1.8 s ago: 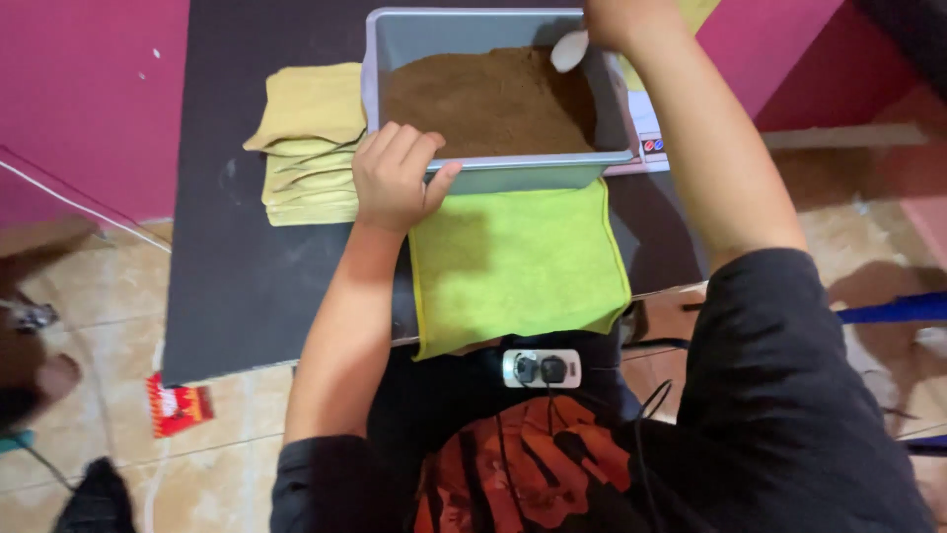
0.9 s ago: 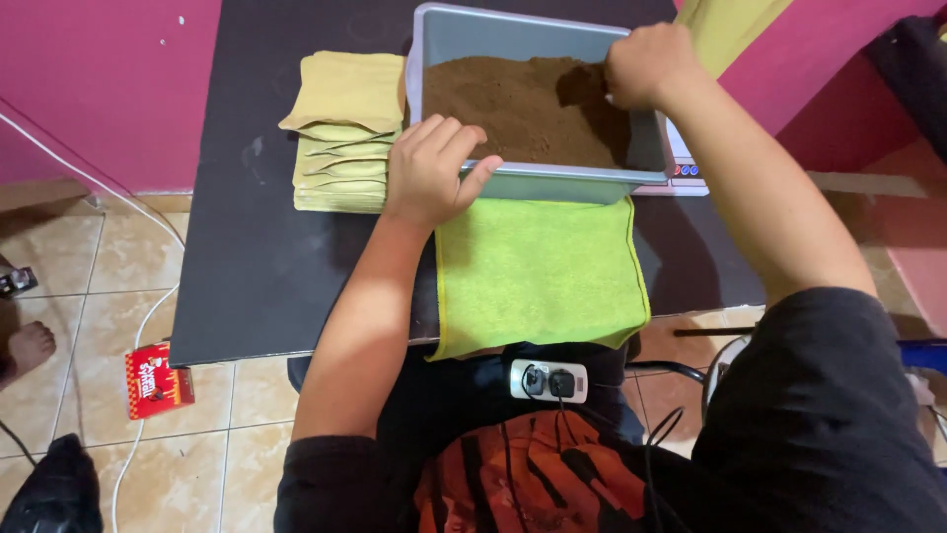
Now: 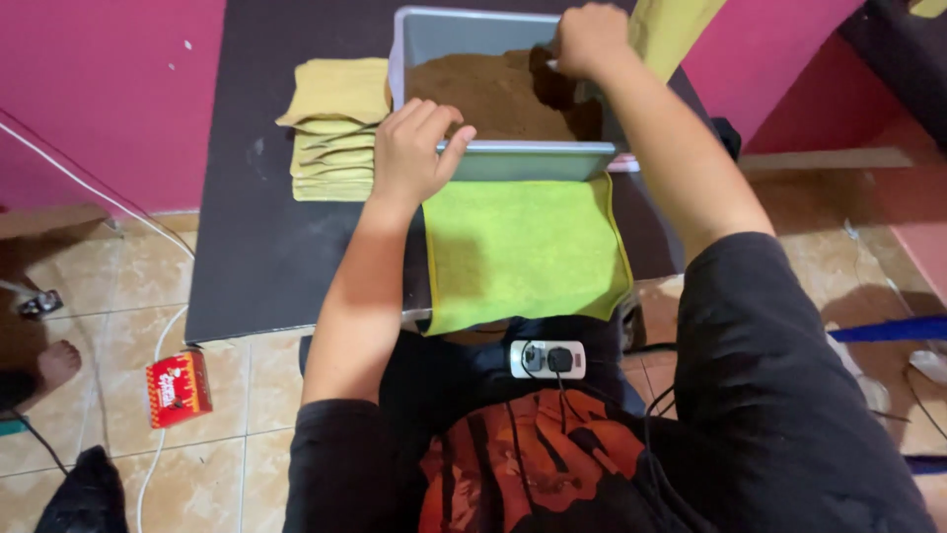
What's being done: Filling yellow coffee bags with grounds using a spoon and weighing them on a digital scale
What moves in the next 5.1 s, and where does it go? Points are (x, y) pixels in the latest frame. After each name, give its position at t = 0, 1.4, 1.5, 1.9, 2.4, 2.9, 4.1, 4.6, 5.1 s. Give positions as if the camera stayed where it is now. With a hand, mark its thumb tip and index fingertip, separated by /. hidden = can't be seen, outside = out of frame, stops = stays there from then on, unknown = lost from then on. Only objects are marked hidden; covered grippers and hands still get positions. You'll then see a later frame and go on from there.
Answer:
white plastic spoon: (553, 64) (579, 82) (580, 75) (590, 113) (557, 81) (532, 63) (552, 100) (537, 88) (518, 68)
gray plastic tub of coffee grounds: (503, 95) (493, 90) (492, 92) (482, 88) (490, 81) (491, 82) (498, 81) stops
left hand: (470, 123)/(458, 124) (463, 129)/(451, 134) (463, 128)/(452, 133) (463, 122)/(451, 129) (462, 120)/(450, 127) (460, 120)/(451, 126) (460, 123)/(449, 131) (458, 123)/(450, 130) (417, 97)/(415, 112)
right hand: (553, 61)/(540, 60) (590, 55)/(599, 59) (596, 54)/(599, 48) (597, 110)/(591, 119) (564, 95)/(556, 68) (559, 52)/(555, 58) (563, 77)/(563, 75) (554, 65)/(528, 75) (536, 42)/(539, 46)

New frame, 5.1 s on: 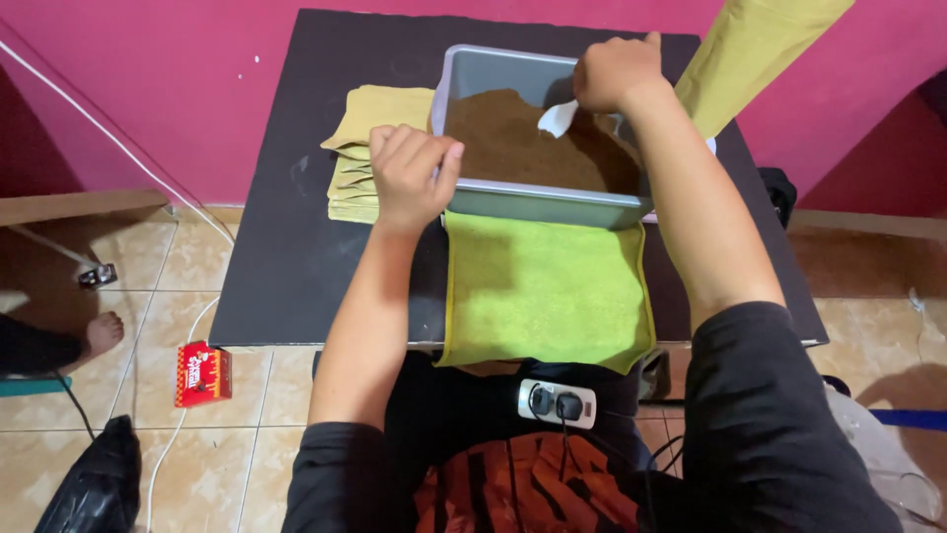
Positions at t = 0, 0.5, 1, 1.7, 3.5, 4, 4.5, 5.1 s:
white plastic spoon: (564, 114) (530, 98) (530, 97) (517, 121) hidden (572, 151) (573, 124) (534, 169)
open yellow coffee bag: (755, 52) (755, 52) (755, 52) (755, 52) (561, 76) (500, 85) (427, 95) (446, 195)
left hand: (457, 144)/(454, 156) (419, 150)/(423, 164) (460, 161)/(450, 170) (472, 166)/(465, 173) (540, 190)/(516, 2) unknown
right hand: (584, 92)/(587, 95) (557, 94)/(553, 93) (551, 91)/(554, 86) (543, 102)/(539, 103) (588, 111)/(611, 95) (583, 125)/(583, 83) (603, 127)/(607, 125) (575, 159)/(554, 166)

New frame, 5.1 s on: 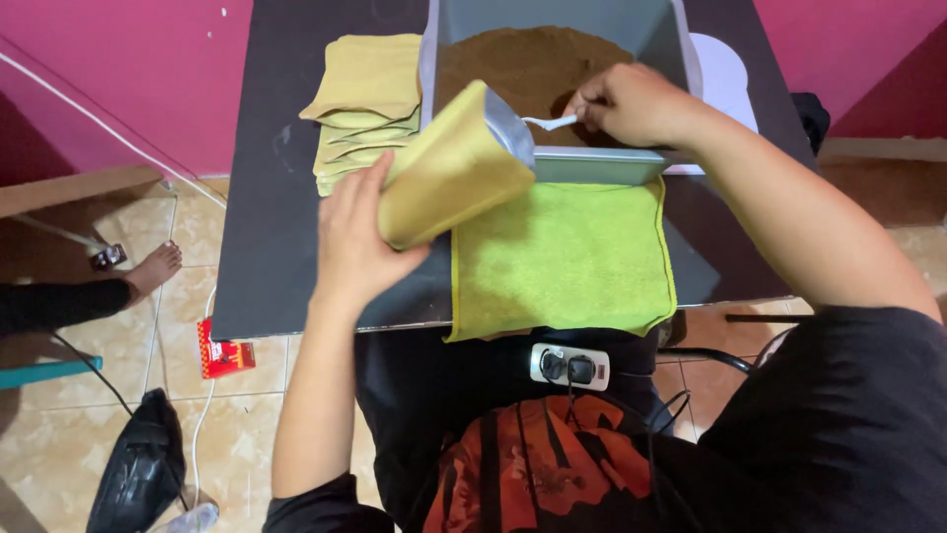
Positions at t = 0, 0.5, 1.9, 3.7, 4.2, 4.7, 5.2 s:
white plastic spoon: (550, 123) hidden hidden (497, 60) (524, 88) (548, 113) (569, 63)
open yellow coffee bag: (456, 166) (400, 48) (391, 89) (404, 96) stops
left hand: (424, 244)/(385, 151) (360, 103)/(313, 23) (389, 145)/(312, 58) (384, 154)/(361, 95) stops
right hand: (596, 107)/(572, 116) (572, 123)/(565, 130) (597, 115)/(591, 119) (524, 38)/(512, 50) (540, 61)/(526, 64) (561, 107)/(556, 110) (604, 46)/(593, 56)

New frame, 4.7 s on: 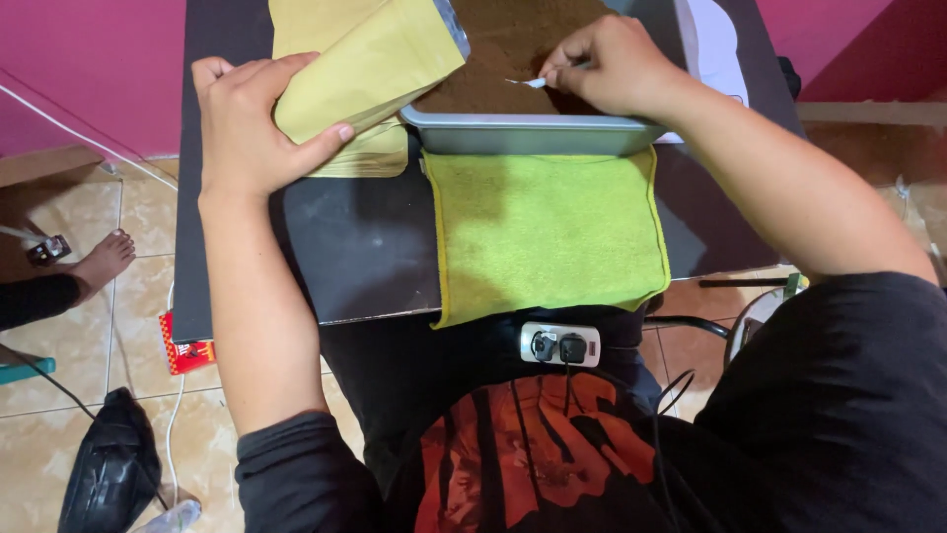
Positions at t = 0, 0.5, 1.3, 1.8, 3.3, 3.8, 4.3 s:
white plastic spoon: (534, 83) (556, 25) (468, 12) hidden hidden (460, 5) outside
left hand: (351, 130)/(324, 61) (353, 130)/(322, 60) (349, 129)/(317, 58) (349, 128)/(316, 58) (347, 128)/(313, 56) (347, 130)/(314, 58) (339, 150)/(308, 43)
right hand: (548, 76)/(542, 80) (593, 6)/(580, 18) (497, 4)/(489, 14) outside/(604, 4) unknown

